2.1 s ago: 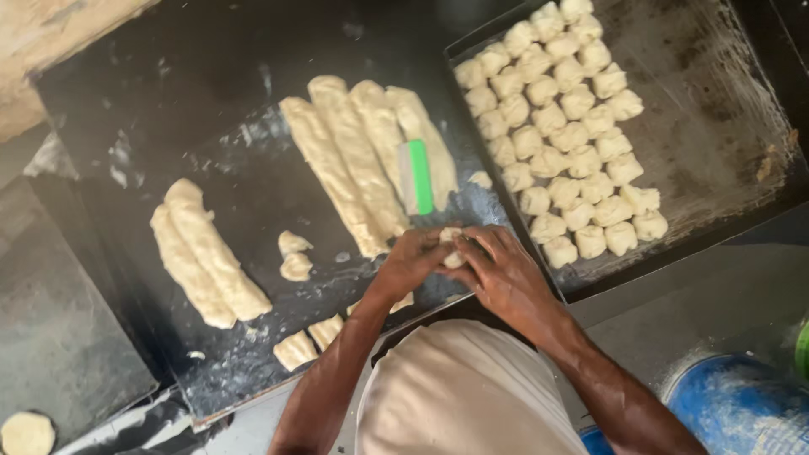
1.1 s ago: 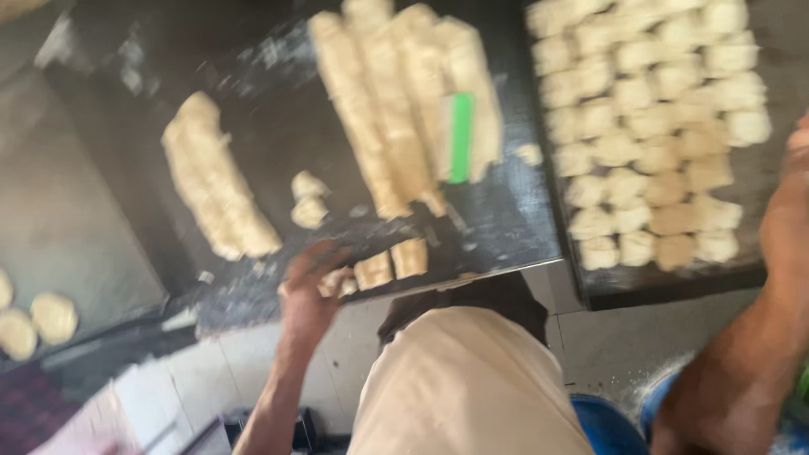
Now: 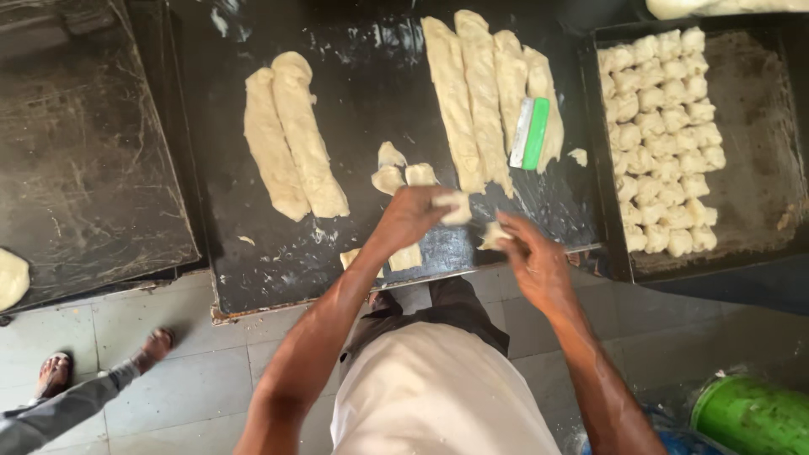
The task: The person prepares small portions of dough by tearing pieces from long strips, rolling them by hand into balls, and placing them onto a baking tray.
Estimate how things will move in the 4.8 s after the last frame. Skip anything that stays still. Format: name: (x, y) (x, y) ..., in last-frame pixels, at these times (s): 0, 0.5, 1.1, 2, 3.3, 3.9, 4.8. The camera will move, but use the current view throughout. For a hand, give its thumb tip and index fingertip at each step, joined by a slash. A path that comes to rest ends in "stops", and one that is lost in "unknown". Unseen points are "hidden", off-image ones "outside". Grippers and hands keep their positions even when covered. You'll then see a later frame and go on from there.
small dough portion: (453, 207) (445, 234) (504, 236) (692, 176) stops
small dough portion: (404, 258) (404, 258) (404, 258) (338, 289) (416, 254) (419, 218) (685, 227)
left hand: (455, 205)/(452, 188) (445, 231)/(456, 213) (515, 221)/(527, 222) (372, 304)/(375, 289) (408, 248)/(422, 224) (429, 220)/(421, 206) (658, 207)/(676, 177)
right hand: (501, 246)/(497, 219) (459, 258)/(451, 233) (518, 258)/(525, 234) (735, 145)/(725, 142) (426, 270)/(421, 249) (457, 181)/(456, 167) (722, 229)/(728, 220)

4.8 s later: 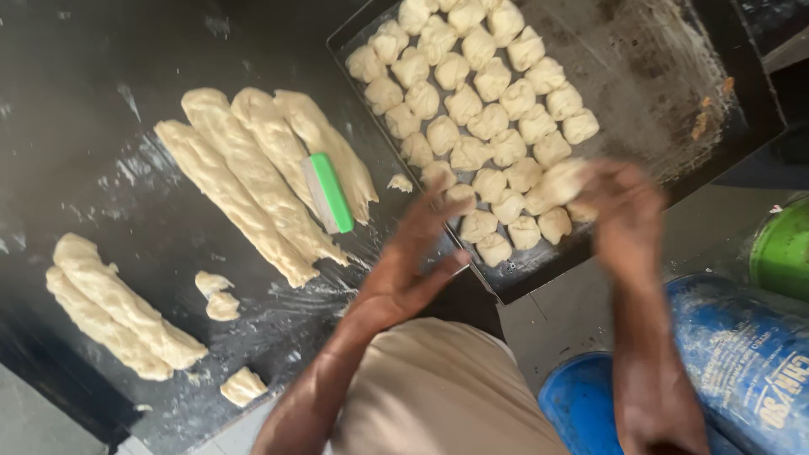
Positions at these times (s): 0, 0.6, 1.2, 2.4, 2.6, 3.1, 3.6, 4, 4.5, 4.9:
long dough strip: (234, 202) (234, 202) (234, 202) (234, 202) (234, 202) (234, 202) (234, 202) (234, 202) (234, 202) (209, 245)
small dough portion: (243, 387) (237, 413) (233, 427) (236, 414) (245, 394) (299, 351) (566, 249) (532, 200) hidden hidden
small dough portion: (560, 185) (547, 172) (534, 159) stops
left hand: (464, 260)/(469, 212) (257, 416)/(231, 399) (220, 444)/(227, 413) (235, 443)/(213, 418) (247, 415)/(229, 392) (291, 361)/(306, 335) (387, 298)/(393, 259) (230, 371)/(234, 357) outside/(229, 443) (216, 408)/(194, 385)
right hand: (589, 184)/(590, 171) (380, 186)/(363, 181) (297, 339)/(285, 334) (249, 412)/(232, 392) (259, 406)/(250, 400) (309, 389)/(291, 367) (582, 256)/(546, 236) (556, 189)/(559, 148) (96, 187)/(109, 157) (139, 246)/(112, 206)

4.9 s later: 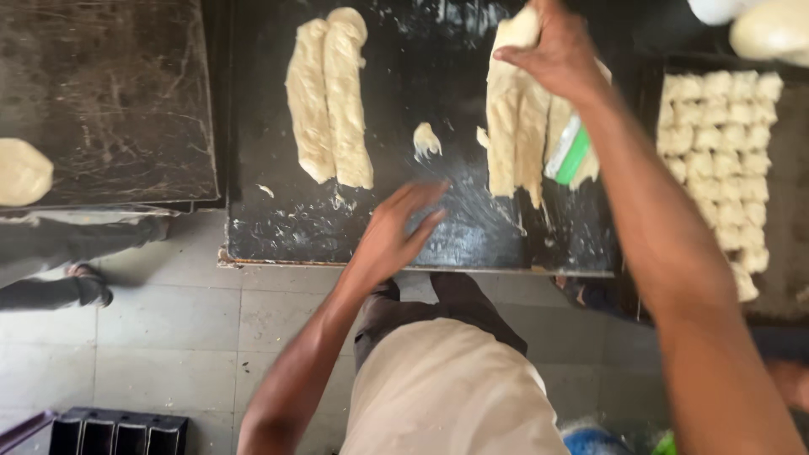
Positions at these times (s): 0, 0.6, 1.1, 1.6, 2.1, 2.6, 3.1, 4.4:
green-handled dough scraper: (569, 152) (569, 152) (569, 152) (569, 152) (569, 152) (585, 159) (373, 206) (559, 198)
long dough strip: (506, 107) (458, 223) (444, 218) (459, 232) (462, 225) (466, 237) (467, 241) hidden
left hand: (437, 218)/(439, 185) (402, 241)/(385, 182) (540, 240)/(558, 195) (398, 243)/(385, 225) (334, 258)/(324, 209) (349, 254)/(348, 219) (369, 288)/(341, 222) (379, 240)/(375, 210)
right hand: (499, 57)/(523, 15) (599, 245)/(586, 224) (577, 240)/(570, 222) (456, 282)/(487, 217) (324, 304)/(347, 221) (573, 143)/(628, 118) (368, 195)/(375, 168) (544, 197)/(568, 176)

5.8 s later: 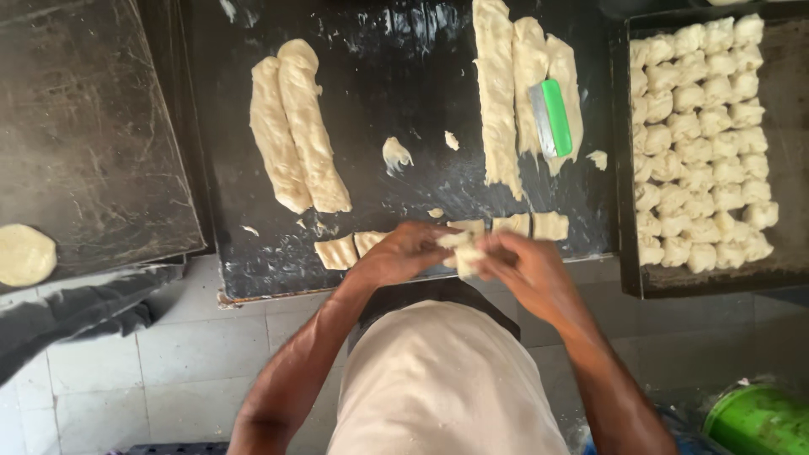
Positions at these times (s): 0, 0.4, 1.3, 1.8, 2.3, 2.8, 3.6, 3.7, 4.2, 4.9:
small dough portion: (465, 250) (437, 247) (467, 224) (619, 186) (751, 63) stops
small dough portion: (511, 226) (511, 226) (511, 226) (511, 226) (511, 226) (495, 217) (305, 245) (337, 237) (374, 227) (489, 208)
left hand: (450, 256)/(454, 222) (441, 251)/(459, 233) (459, 234)/(466, 209) (588, 204)/(625, 173) (454, 175)/(465, 162) (474, 256)/(492, 236) (319, 249)/(317, 234) (346, 241)/(337, 225) (383, 234)/(398, 212) (468, 209)/(488, 209)
right hand: (492, 263)/(491, 243) (451, 273)/(447, 247) (470, 238)/(474, 207) (625, 197)/(623, 181) (733, 85)/(801, 76) (599, 211)/(610, 199) (418, 217)/(413, 200) (418, 220)/(409, 206) (398, 258)/(385, 233) (468, 255)/(472, 221)

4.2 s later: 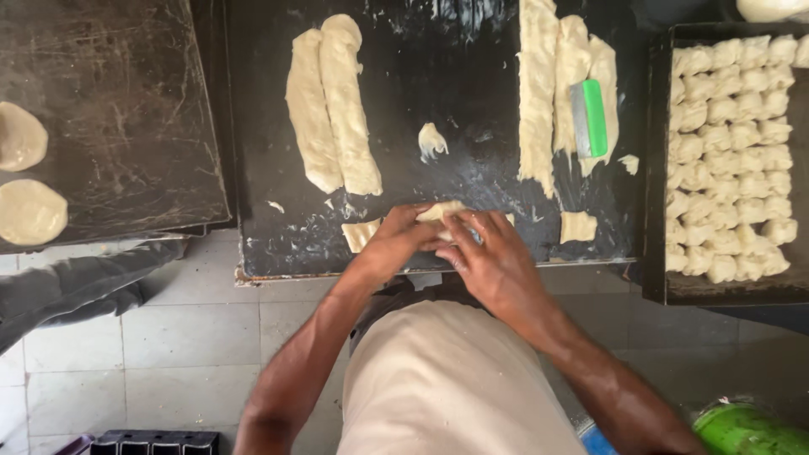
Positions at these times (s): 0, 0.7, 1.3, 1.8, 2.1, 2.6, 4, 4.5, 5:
small dough portion: (442, 215) (572, 202) outside outside outside outside hidden hidden hidden
small dough portion: (451, 239) (451, 239) (451, 239) (457, 237) (450, 189) (498, 162) (549, 223) outside hidden
small dough portion: (578, 227) (578, 227) (578, 227) (578, 227) (555, 228) hidden hidden hidden hidden
small dough portion: (424, 236) (424, 236) (424, 236) (424, 236) (424, 236) (424, 236) (424, 236) (424, 236) (432, 202)
left hand: (436, 225)/(450, 204) (529, 205)/(546, 208) (595, 152)/(598, 149) (455, 256)/(482, 241) (451, 190)/(449, 176) (499, 165)/(493, 149) (549, 214)/(559, 212) (542, 161)/(560, 143) (422, 211)/(439, 194)
right hand: (455, 250)/(446, 223) (526, 252)/(536, 217) outside (650, 219)/(655, 220) (524, 243)/(535, 241) (512, 243)/(504, 226) (546, 249)/(556, 229) outside (683, 136)/(693, 126)

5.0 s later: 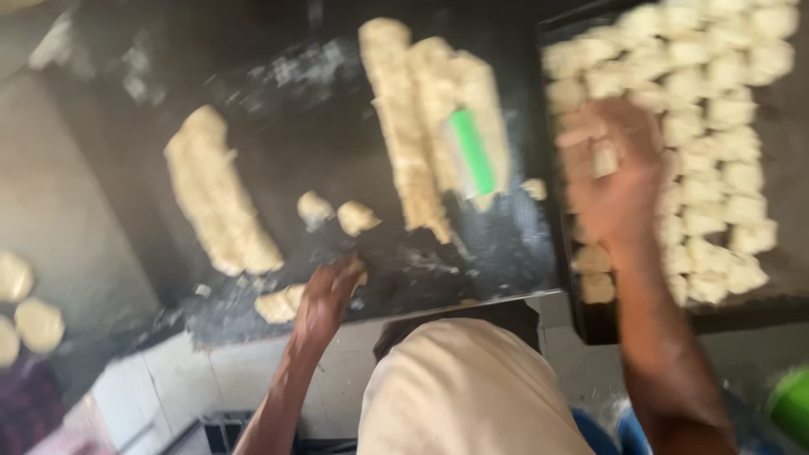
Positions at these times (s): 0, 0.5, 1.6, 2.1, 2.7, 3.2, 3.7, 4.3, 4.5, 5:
small dough portion: (355, 273) (302, 299) (365, 321) (439, 284) outside (722, 105) (722, 105) hidden hidden hidden
small dough portion: (307, 317) (307, 317) (307, 317) (307, 317) (305, 302) (304, 290) (369, 300) (376, 333) (357, 343) (379, 300)
left hand: (346, 286)/(356, 267) (311, 302)/(314, 279) (372, 325)/(375, 296) (440, 278)/(459, 271) (369, 225)/(379, 210) (297, 297)/(302, 287) (359, 304)/(374, 285) (383, 341)/(398, 304) (354, 335)/(378, 310) (378, 310)/(381, 288)
right hand: (579, 154)/(581, 143) (388, 262)/(384, 255) (384, 319)/(380, 306) (446, 310)/(444, 285) outside (528, 233)/(528, 228) (443, 262)/(440, 255) (381, 344)/(383, 331) (363, 359)/(353, 345) (396, 362)/(384, 337)

